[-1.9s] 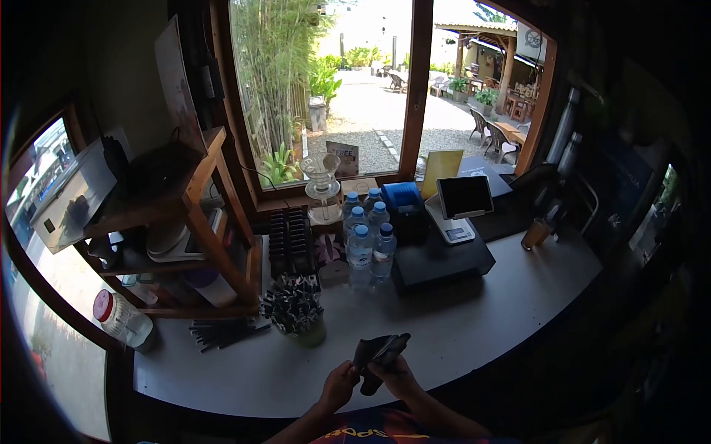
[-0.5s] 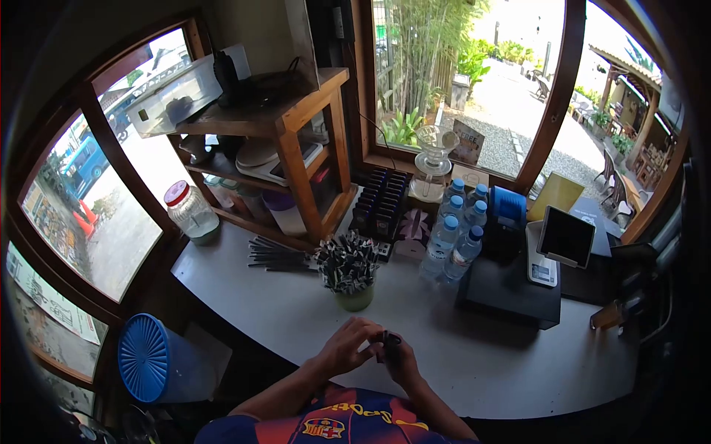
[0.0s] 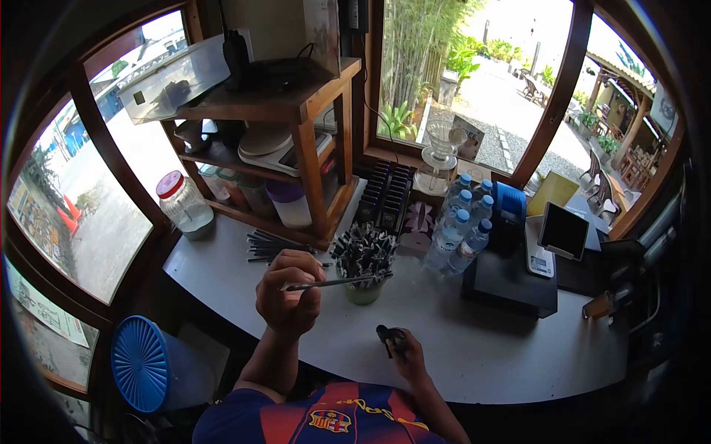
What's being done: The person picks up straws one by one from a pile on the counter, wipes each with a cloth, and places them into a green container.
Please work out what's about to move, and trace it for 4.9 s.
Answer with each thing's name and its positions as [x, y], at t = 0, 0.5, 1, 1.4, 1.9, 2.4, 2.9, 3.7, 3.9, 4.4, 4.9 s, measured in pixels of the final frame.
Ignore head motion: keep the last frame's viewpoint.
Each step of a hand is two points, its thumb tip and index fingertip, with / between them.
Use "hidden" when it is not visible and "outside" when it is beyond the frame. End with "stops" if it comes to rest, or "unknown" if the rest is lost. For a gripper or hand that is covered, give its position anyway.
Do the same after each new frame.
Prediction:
dark gray cloth: [391, 337] [396, 338] [368, 350] [368, 346] [302, 322] [402, 338] [434, 342] [409, 360] [399, 359] [387, 343] [390, 341]
wrapped black straw: [339, 282] [355, 262] hidden hidden hidden hidden hidden hidden hidden hidden hidden
wrapped black straw: hidden hidden hidden [249, 260] [317, 307] [369, 358] [400, 368] [417, 349] [403, 332] [344, 253] [368, 258]
left hand: [325, 284]/[309, 272] [354, 281]/[363, 253] [263, 260]/[261, 244] [241, 266]/[243, 261] [286, 329]/[293, 328] [345, 372]/[348, 379] [377, 388]/[381, 384] [383, 366]/[385, 347] [393, 360]/[399, 355] [348, 259]/[345, 250] [360, 295]/[375, 260]
right hand: [389, 342]/[390, 334] [389, 339]/[393, 337] [362, 349]/[367, 348] [361, 345]/[371, 342] [291, 326]/[298, 320] [392, 336]/[394, 328] [431, 342]/[428, 331] [397, 365]/[398, 357] [380, 359]/[380, 354] [379, 344]/[383, 341] [382, 341]/[389, 337]

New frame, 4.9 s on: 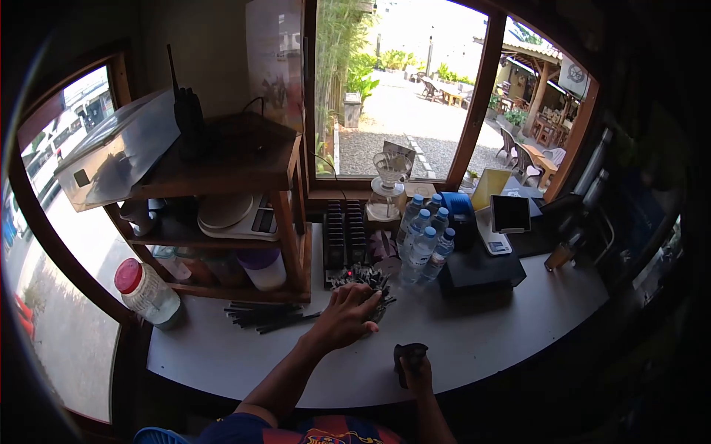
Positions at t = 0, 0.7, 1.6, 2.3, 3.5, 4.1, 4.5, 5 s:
dark gray cloth: [409, 356] [399, 358] [383, 372] [363, 369] [434, 336] [416, 348] [416, 342] [420, 338]
wrapped black straw: hidden hidden [313, 333] [363, 368] [421, 341] [416, 345] [386, 300] [368, 298]
left hand: [381, 328]/[381, 295] [282, 341]/[279, 329] [296, 352]/[303, 352] [340, 378]/[344, 381] [413, 349]/[413, 346] [426, 341]/[425, 334] [382, 290]/[373, 277] [374, 313]/[357, 295]
right hand: [402, 359]/[406, 353] [390, 360]/[396, 356] [393, 376]/[385, 367] [355, 375]/[359, 358] [425, 346]/[425, 336] [411, 354]/[408, 342] [414, 348]/[411, 340] [415, 344]/[414, 337]

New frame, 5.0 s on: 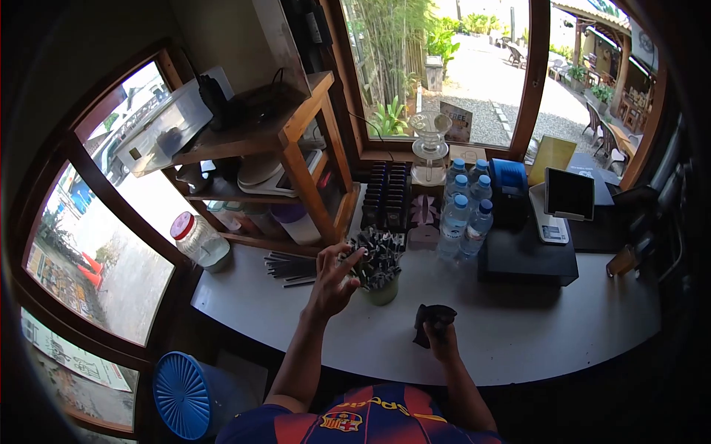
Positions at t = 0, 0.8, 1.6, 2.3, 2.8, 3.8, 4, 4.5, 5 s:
dark gray cloth: [433, 320] [366, 338] [406, 325] [419, 330] [417, 323] [365, 330] [348, 325] [404, 322] [462, 332]
wrapped black straw: hidden [347, 320] [412, 318] [410, 319] [353, 261] hidden hidden hidden hidden
wrapped black straw: hidden hidden hidden hidden hidden [326, 285] [355, 320] [390, 326] [438, 335]
left hand: [360, 278]/[356, 257] [322, 323]/[324, 323] [387, 327]/[394, 329] [412, 319]/[408, 312] [350, 258]/[347, 243] [304, 293]/[305, 290] [330, 326]/[334, 325] [378, 330]/[381, 327] [428, 333]/[429, 319]
right hand: [426, 325]/[427, 317] [360, 344]/[370, 330] [395, 331]/[400, 317] [412, 337]/[410, 321] [413, 328]/[415, 316] [359, 333]/[367, 324] [338, 329]/[348, 317] [394, 324]/[403, 307] [450, 333]/[458, 317]

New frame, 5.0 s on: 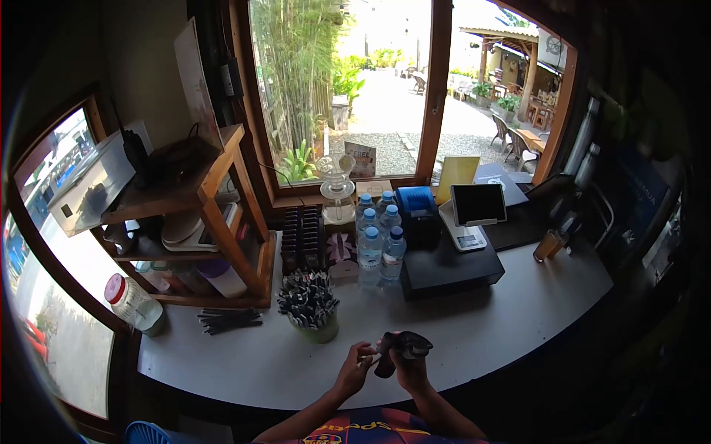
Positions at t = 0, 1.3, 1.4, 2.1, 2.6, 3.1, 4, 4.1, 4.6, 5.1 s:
dark gray cloth: [401, 347] [362, 360] [362, 363] [319, 367] [344, 360] [337, 362] [365, 346] [379, 335] [325, 370] [304, 371]
wrapped black straw: [380, 356] [299, 299] [300, 305] hidden hidden hidden hidden hidden hidden hidden
wrapped black straw: hidden hidden hidden hidden [247, 336] [349, 355] [369, 335] [362, 353] [323, 370] [286, 367]
left hand: [370, 357]/[368, 345] [298, 307]/[288, 289] [304, 315]/[299, 295] [229, 340]/[223, 329] [231, 341]/[232, 340] [326, 368]/[325, 362] [348, 366]/[351, 368] [348, 368]/[351, 372] [312, 374]/[315, 373] [273, 370]/[273, 358]
right hand: [390, 351]/[393, 335] [359, 364]/[363, 359] [358, 366]/[362, 361] [313, 373]/[319, 363] [336, 362]/[341, 356] [333, 363]/[334, 356] [361, 353]/[358, 340] [373, 340]/[371, 330] [314, 372]/[320, 359] [289, 375]/[290, 367]

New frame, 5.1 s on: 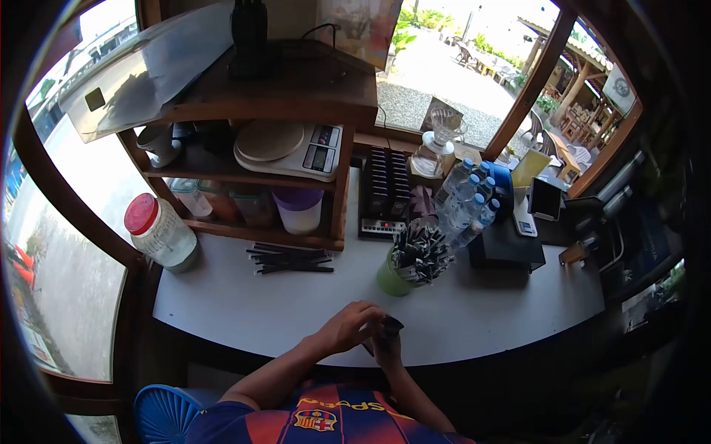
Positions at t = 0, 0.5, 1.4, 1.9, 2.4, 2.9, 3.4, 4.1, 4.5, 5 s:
dark gray cloth: [388, 326] [386, 323] [438, 303] [435, 304] [418, 321] [395, 322] [433, 320] [485, 308] [465, 312] [465, 301]
wrapped black straw: [380, 323] [415, 240] hidden hidden hidden hidden hidden hidden hidden hidden
wrapped black straw: hidden hidden hidden hidden [293, 249] [299, 261] [425, 320] hidden hidden [439, 321]
left hand: [377, 328]/[385, 316] [407, 238]/[406, 230] [325, 272]/[318, 261] [290, 278]/[286, 267] [276, 263]/[273, 258] [275, 271]/[274, 265] [397, 331]/[392, 339] [462, 324]/[458, 336] [455, 319]/[453, 329] [423, 322]/[422, 335]
right hand: [370, 330]/[371, 321] [380, 328]/[377, 321] [434, 308]/[432, 299] [429, 308]/[429, 300] [418, 327]/[418, 313] [403, 328]/[396, 316] [434, 317]/[429, 305] [484, 311]/[476, 303] [466, 314]/[459, 305] [463, 302]/[456, 292]

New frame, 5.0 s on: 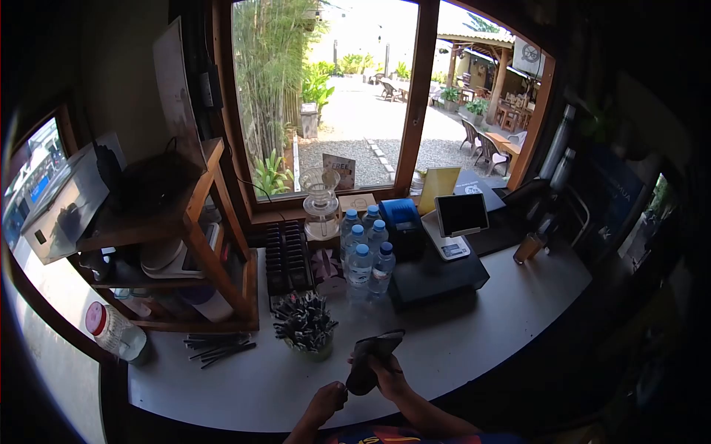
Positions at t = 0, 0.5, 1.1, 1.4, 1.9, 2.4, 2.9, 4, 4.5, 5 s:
dark gray cloth: [371, 357] [336, 390] [311, 383] [327, 367] [353, 363] [366, 388] [349, 390] [321, 389] [312, 382] [277, 394]
wrapped black straw: [353, 381] [325, 392] [292, 402] [310, 392] hidden hidden hidden [277, 317] hidden hidden
wrapped black straw: hidden hidden hidden hidden hidden hidden hidden hidden [222, 350] [279, 381]
left hand: [340, 384]/[347, 394] [315, 401]/[320, 408] [285, 401]/[291, 404] [304, 398]/[304, 400] [348, 387]/[348, 385] [365, 380]/[362, 371] [346, 384]/[343, 378] [281, 345]/[276, 319] [218, 360]/[213, 356] [265, 399]/[269, 399]
right hand: [368, 359]/[360, 350] [330, 393]/[328, 382] [308, 380]/[304, 372] [326, 366]/[321, 359] [350, 370]/[345, 364] [358, 375]/[351, 369] [340, 384]/[333, 381] [317, 386]/[315, 381] [306, 381]/[309, 377] [271, 397]/[272, 385]

